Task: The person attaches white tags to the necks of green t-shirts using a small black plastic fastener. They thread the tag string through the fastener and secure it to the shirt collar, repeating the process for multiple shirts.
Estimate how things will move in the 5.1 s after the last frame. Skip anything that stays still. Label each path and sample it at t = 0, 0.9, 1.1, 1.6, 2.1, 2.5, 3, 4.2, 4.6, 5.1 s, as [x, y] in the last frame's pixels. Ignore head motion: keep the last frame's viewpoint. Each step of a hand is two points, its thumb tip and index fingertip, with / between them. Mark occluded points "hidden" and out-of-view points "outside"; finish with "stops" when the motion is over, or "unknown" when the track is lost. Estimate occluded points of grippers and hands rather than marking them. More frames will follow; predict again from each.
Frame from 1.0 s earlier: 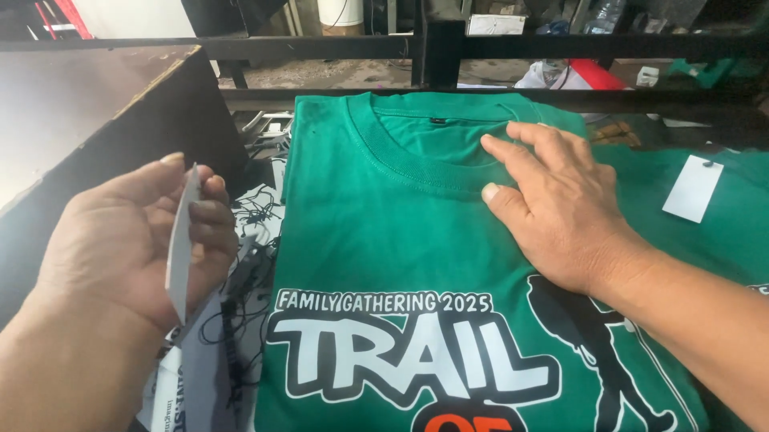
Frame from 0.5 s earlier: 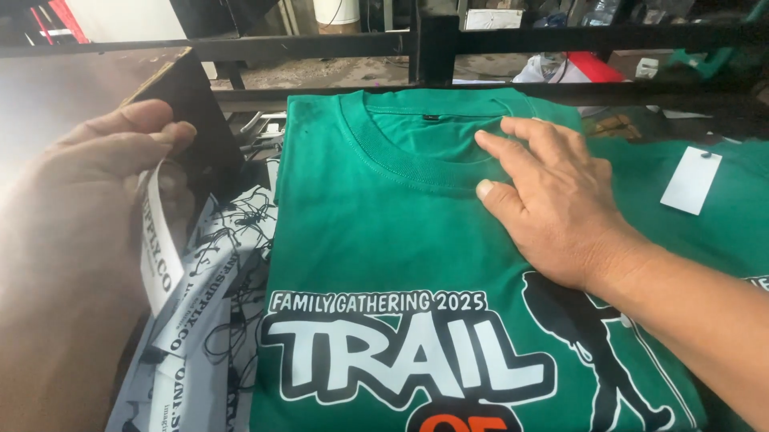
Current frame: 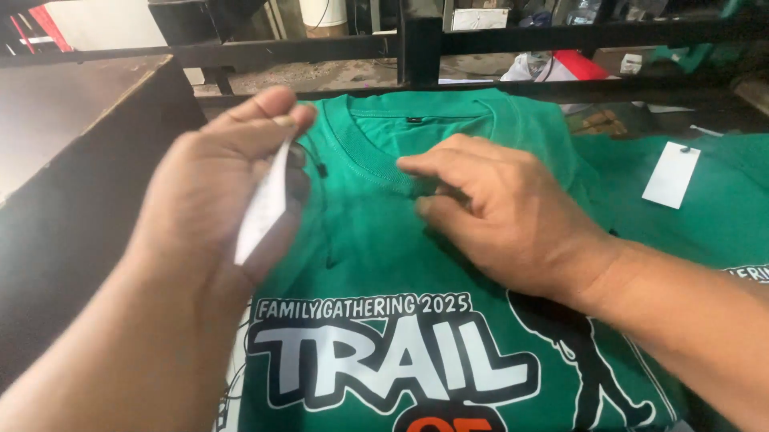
white hang tag with black string: [264, 208] [353, 241] [349, 246] [347, 218] [323, 223] [305, 227] [304, 237] [310, 225] [305, 226] [304, 229]
left hand: [291, 132]/[286, 96] [344, 169]/[340, 140] [343, 164]/[337, 132] [331, 139]/[323, 109] [364, 168]/[333, 120] [419, 184]/[420, 193] [410, 181]/[403, 193] [424, 180]/[417, 191] [415, 167]/[409, 190] [423, 176]/[413, 208]
right hand: [421, 196]/[408, 156] [403, 192]/[397, 191] [431, 151]/[421, 146] [396, 185]/[388, 191] [443, 180]/[425, 172] [443, 172]/[450, 165] [456, 163]/[457, 154] [459, 164]/[447, 144] [429, 187]/[419, 169] [428, 184]/[422, 187]

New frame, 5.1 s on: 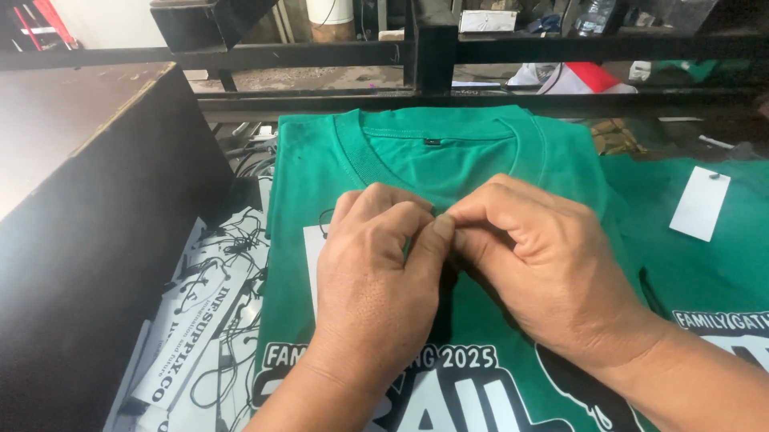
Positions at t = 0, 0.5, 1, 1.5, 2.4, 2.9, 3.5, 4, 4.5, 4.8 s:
white hang tag with black string: [312, 276] [313, 274] [315, 272] [317, 272] [323, 272] [342, 318] [347, 317] stops
left hand: [445, 220]/[432, 252] [442, 220]/[433, 242] [445, 228]/[445, 233] [443, 224]/[436, 236] [403, 147]/[399, 159] [395, 148]/[395, 158] [411, 139]/[407, 154] [397, 127]/[398, 139] [398, 140]/[407, 150] [404, 136]/[408, 149]
right hand: [451, 231]/[445, 235] [462, 218]/[461, 226] [465, 218]/[465, 229] [463, 219]/[466, 229] [441, 205]/[440, 162] [438, 139]/[439, 148] [452, 149]/[456, 139] [453, 144]/[453, 153] [460, 136]/[458, 157] [456, 135]/[458, 156]

